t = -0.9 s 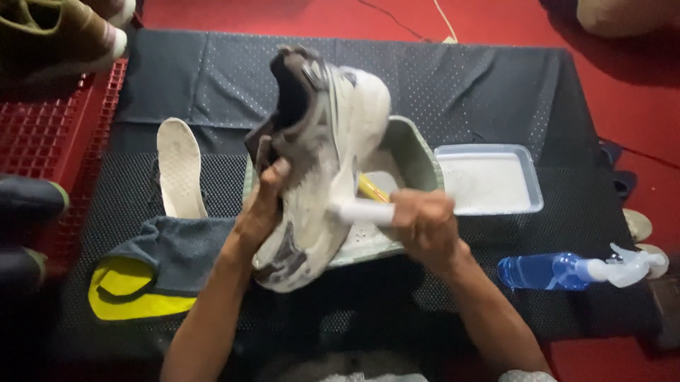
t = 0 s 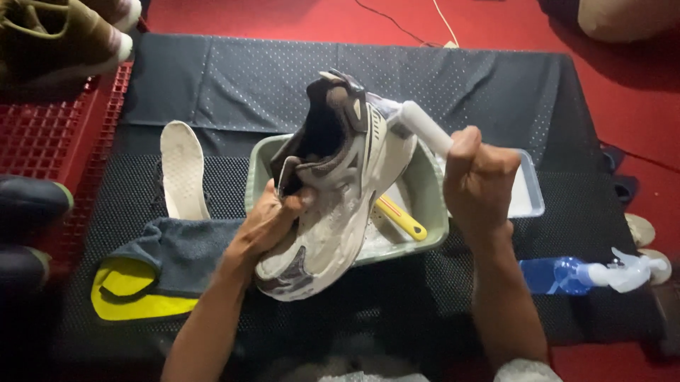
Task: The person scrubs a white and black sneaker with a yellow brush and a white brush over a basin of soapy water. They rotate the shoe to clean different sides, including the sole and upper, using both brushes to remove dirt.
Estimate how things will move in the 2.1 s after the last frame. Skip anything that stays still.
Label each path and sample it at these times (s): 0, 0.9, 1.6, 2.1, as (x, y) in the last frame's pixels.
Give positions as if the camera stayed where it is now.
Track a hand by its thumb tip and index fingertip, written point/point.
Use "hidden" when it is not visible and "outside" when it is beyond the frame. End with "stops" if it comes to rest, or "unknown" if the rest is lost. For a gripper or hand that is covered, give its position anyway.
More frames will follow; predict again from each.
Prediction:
white and black sneaker: (331, 186) (330, 184) (335, 188) (324, 173)
white brush: (427, 129) (370, 196) (391, 160) (363, 234)
left hand: (315, 198)/(300, 183) (328, 198)/(306, 229) (315, 179)/(312, 226) (306, 175)/(316, 210)
right hand: (430, 175)/(435, 173) (405, 189)/(408, 202) (418, 168)/(430, 187) (383, 239)/(398, 249)

